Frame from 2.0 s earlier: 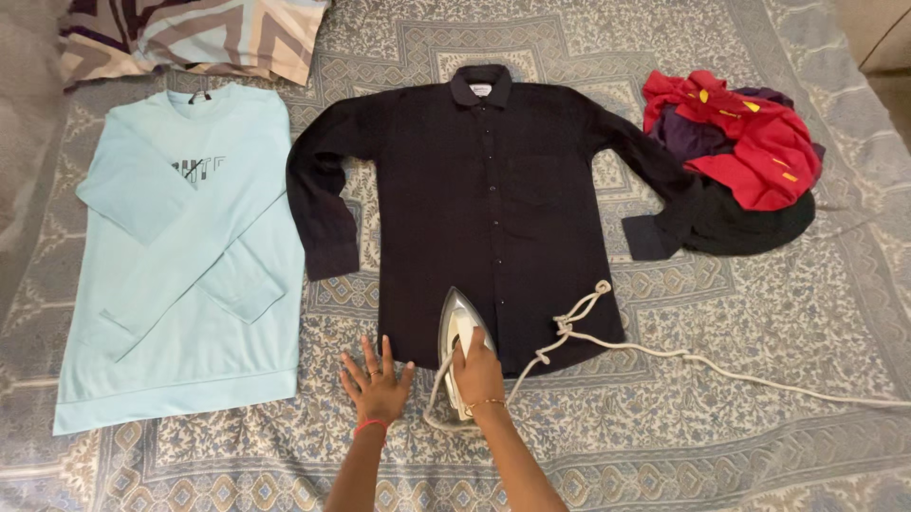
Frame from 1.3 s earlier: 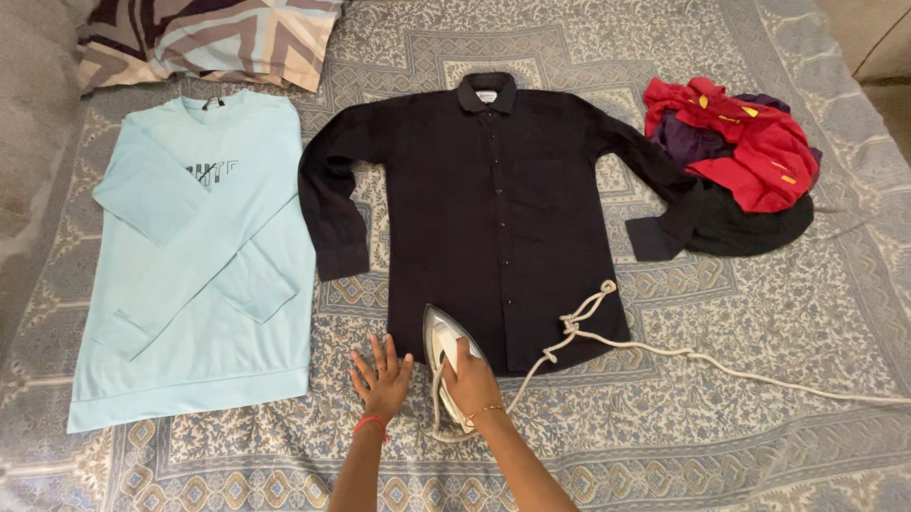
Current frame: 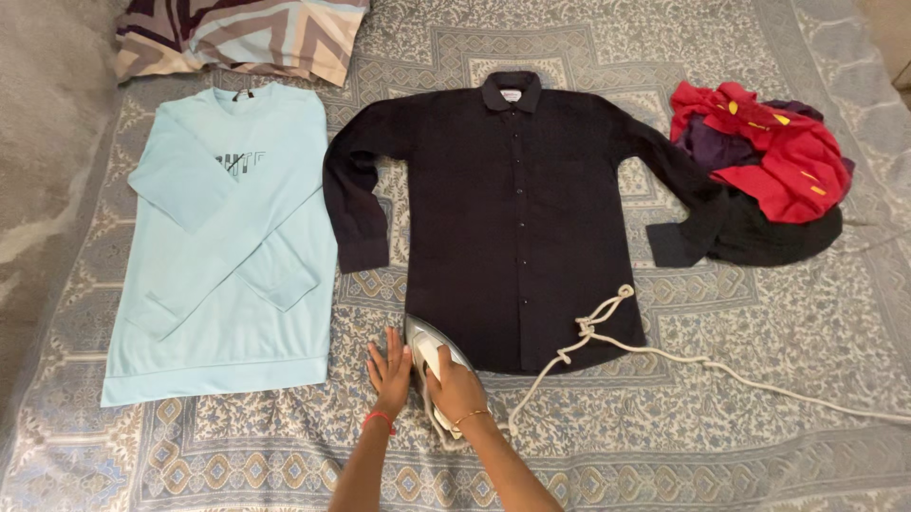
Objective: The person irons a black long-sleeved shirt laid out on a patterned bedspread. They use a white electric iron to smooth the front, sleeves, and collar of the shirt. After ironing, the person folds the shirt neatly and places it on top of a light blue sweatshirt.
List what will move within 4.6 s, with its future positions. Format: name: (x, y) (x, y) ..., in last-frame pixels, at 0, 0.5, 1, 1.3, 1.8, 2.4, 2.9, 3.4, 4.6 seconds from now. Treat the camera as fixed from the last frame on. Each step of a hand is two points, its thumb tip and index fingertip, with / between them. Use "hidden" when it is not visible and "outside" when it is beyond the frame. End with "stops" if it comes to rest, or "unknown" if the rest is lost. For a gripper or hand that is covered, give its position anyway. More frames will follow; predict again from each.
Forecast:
white electric iron with cord: (436, 367) (529, 335) (532, 294) (533, 262) (540, 265) (552, 310) (553, 355) (551, 379) (586, 314)
left hand: (407, 351)/(395, 330) (473, 355)/(458, 325) (498, 338)/(495, 306) (498, 345)/(495, 311) (455, 362)/(454, 343) (595, 426)/(594, 405) (587, 475)/(594, 455) (510, 327)/(505, 309) (531, 379)/(508, 312)
right hand: (430, 372)/(444, 351) (533, 324)/(548, 321) (534, 286)/(551, 285) (535, 252)/(551, 248) (542, 253)/(557, 250) (551, 301)/(565, 293) (551, 357)/(563, 344) (549, 392)/(555, 372) (587, 308)/(602, 299)

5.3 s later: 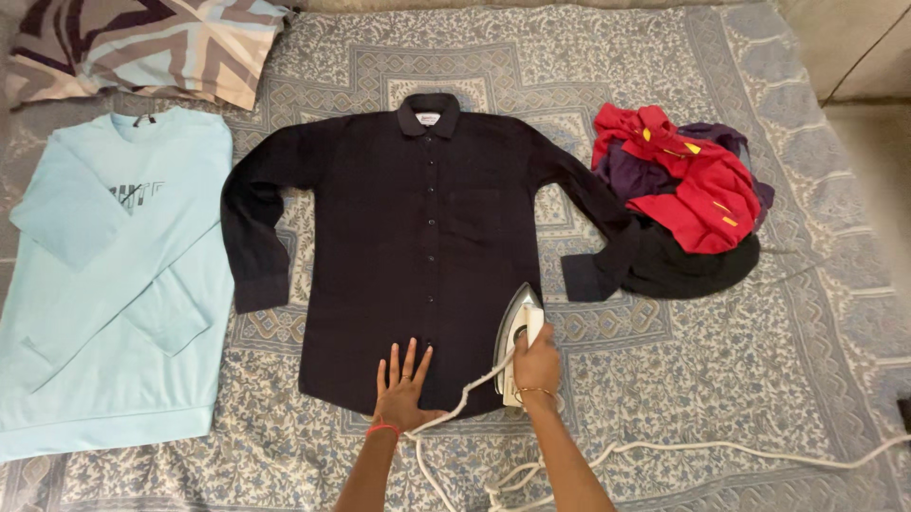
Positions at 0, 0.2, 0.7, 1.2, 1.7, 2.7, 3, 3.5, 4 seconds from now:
white electric iron with cord: (522, 343) (534, 353) (526, 330) (482, 298) (472, 266) (459, 255) (463, 257) (461, 259) (466, 237)
left hand: (450, 419)/(431, 349) (450, 420)/(431, 349) (498, 451)/(479, 368) (456, 344)/(441, 314) (453, 350)/(440, 317) (464, 364)/(450, 321) (498, 425)/(484, 376) (498, 340)/(489, 330) (466, 317)/(442, 293)
right hand: (523, 333)/(544, 329) (536, 347)/(562, 340) (528, 323)/(541, 309) (483, 290)/(496, 281) (472, 259)/(485, 248) (460, 250)/(470, 235) (456, 247)/(473, 240) (455, 246)/(471, 236) (465, 227)/(482, 220)

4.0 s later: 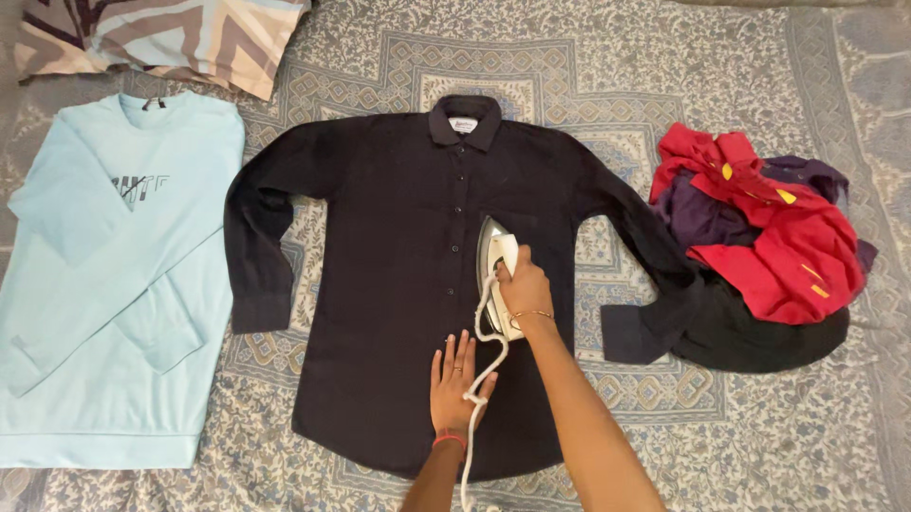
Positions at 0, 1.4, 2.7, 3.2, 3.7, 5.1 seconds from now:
white electric iron with cord: (500, 276) (479, 219) (490, 177) (493, 178) (503, 179) (534, 182)
left hand: (491, 370)/(466, 338) (487, 364)/(454, 332) (462, 347)/(456, 322) (455, 271)/(449, 242) stops
right hand: (500, 265)/(520, 258) (478, 206)/(497, 202) (491, 155)/(510, 153) (494, 161)/(514, 160) (504, 161)/(524, 162) (535, 162)/(557, 161)

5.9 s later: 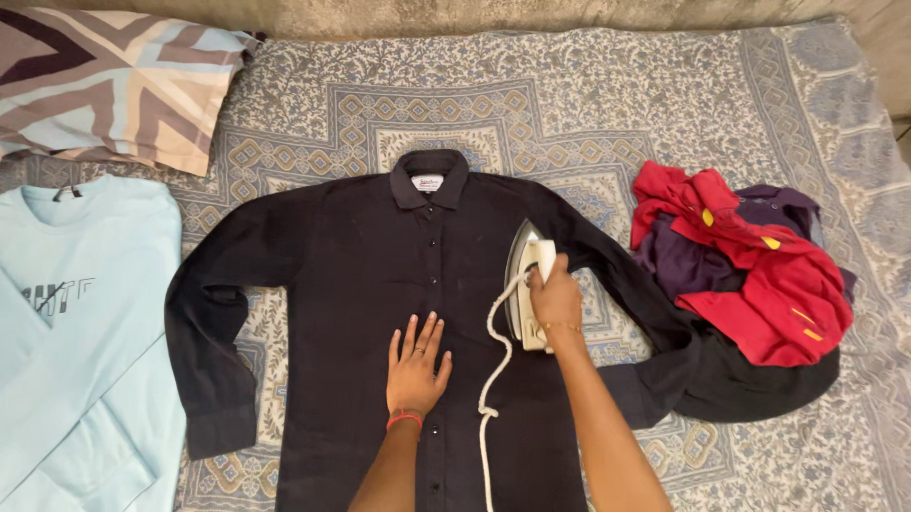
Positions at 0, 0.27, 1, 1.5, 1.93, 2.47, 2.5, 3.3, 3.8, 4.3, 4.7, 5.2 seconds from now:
white electric iron with cord: (532, 284) (542, 325) (551, 343) (560, 373) (569, 423) (572, 482) (571, 477) (565, 475) (560, 481) stops
left hand: (447, 353)/(438, 320) (447, 354)/(438, 321) (448, 356)/(440, 323) (450, 357)/(442, 325) (477, 425)/(464, 391) (483, 482)/(469, 445) (482, 484)/(470, 447) outside outside outside/(500, 505) outside/(548, 495) (544, 461)/(560, 462)
right hand: (534, 271)/(554, 268) (544, 314)/(565, 309) (556, 334)/(578, 330) (561, 359)/(586, 353) (571, 413)/(593, 408) (575, 476)/(593, 467) (574, 471)/(592, 463) (563, 464)/(587, 449) (559, 487)/(579, 463) (554, 483)/(577, 460) (548, 485)/(572, 465) (538, 509)/(565, 454)

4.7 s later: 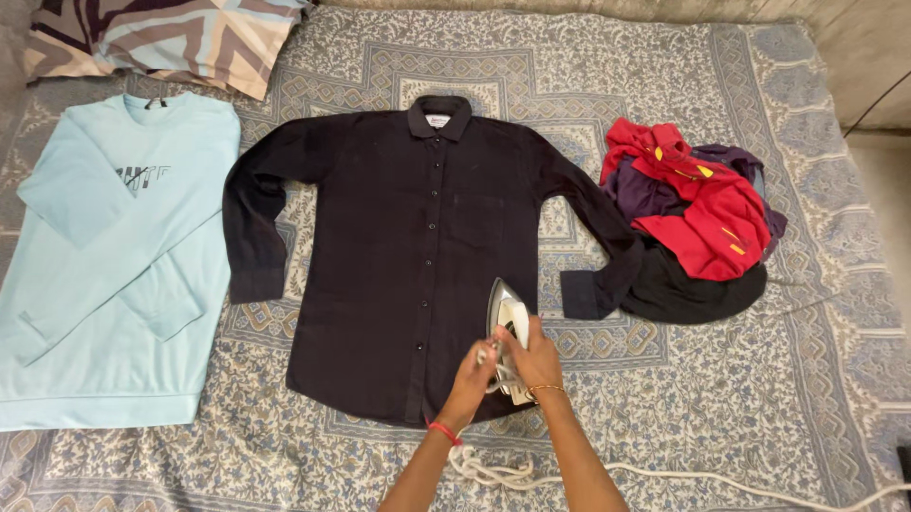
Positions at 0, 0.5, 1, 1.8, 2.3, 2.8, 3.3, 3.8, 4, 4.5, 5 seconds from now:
white electric iron with cord: (510, 338) (510, 334) (506, 338) (489, 374) (478, 405) (460, 403) (429, 384) (421, 404) (403, 401) (382, 391) (344, 387)
left hand: (497, 354)/(501, 344) (501, 325)/(515, 330) (478, 340)/(479, 339) (433, 432)/(409, 397) (417, 421)/(400, 415) (412, 419)/(398, 409) (412, 419)/(387, 409) (369, 433)/(360, 417) (315, 402)/(295, 393) (315, 376)/(308, 380) (294, 382)/(290, 385)
right hand: (499, 328)/(523, 326) (489, 342)/(517, 315) (499, 346)/(517, 319) (493, 388)/(500, 350) (496, 437)/(482, 393) (473, 432)/(460, 389) (438, 401)/(433, 363) (425, 426)/(421, 391) (405, 430)/(402, 392) (377, 415)/(380, 379) (336, 409)/(343, 373)

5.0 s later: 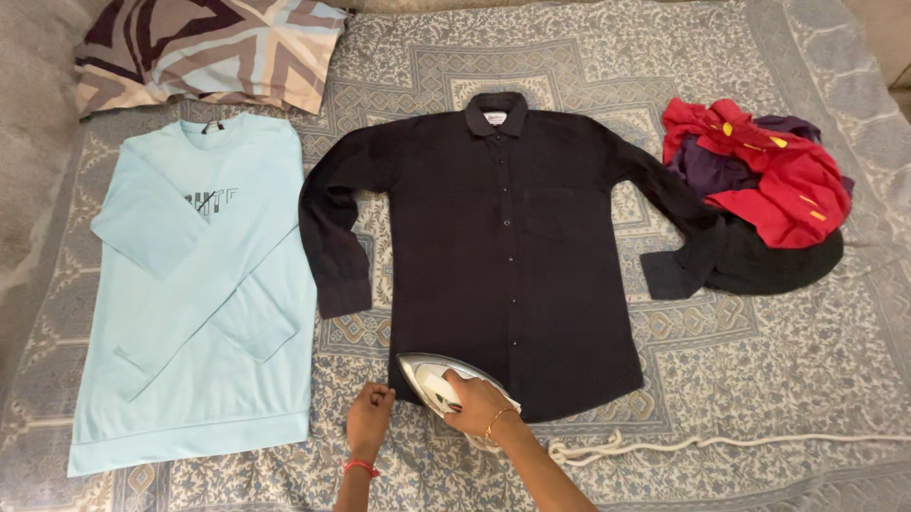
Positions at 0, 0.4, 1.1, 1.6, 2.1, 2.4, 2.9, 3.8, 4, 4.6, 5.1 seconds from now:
white electric iron with cord: (453, 393) (453, 420) (738, 359) (888, 328) (840, 359) (872, 405) (856, 370) (866, 380) (861, 380) (874, 376) (874, 376)
left hand: (391, 392)/(386, 395) (376, 399)/(374, 391) (605, 408)/(604, 401) (725, 426)/(724, 414) (694, 415)/(693, 407) (706, 415)/(701, 399) (699, 406)/(690, 384) (706, 420)/(707, 413) (720, 429)/(724, 417) (640, 357)/(638, 342) (583, 303)/(570, 272)
right hand: (450, 415)/(448, 378) (451, 451)/(448, 414) (706, 396)/(728, 385) (829, 359)/(866, 356) (783, 393)/(807, 393) (800, 415)/(823, 419) (795, 388)/(819, 391) (868, 409)/(845, 400) (870, 404)/(840, 400) (835, 388)/(838, 386) (657, 297)/(676, 274)

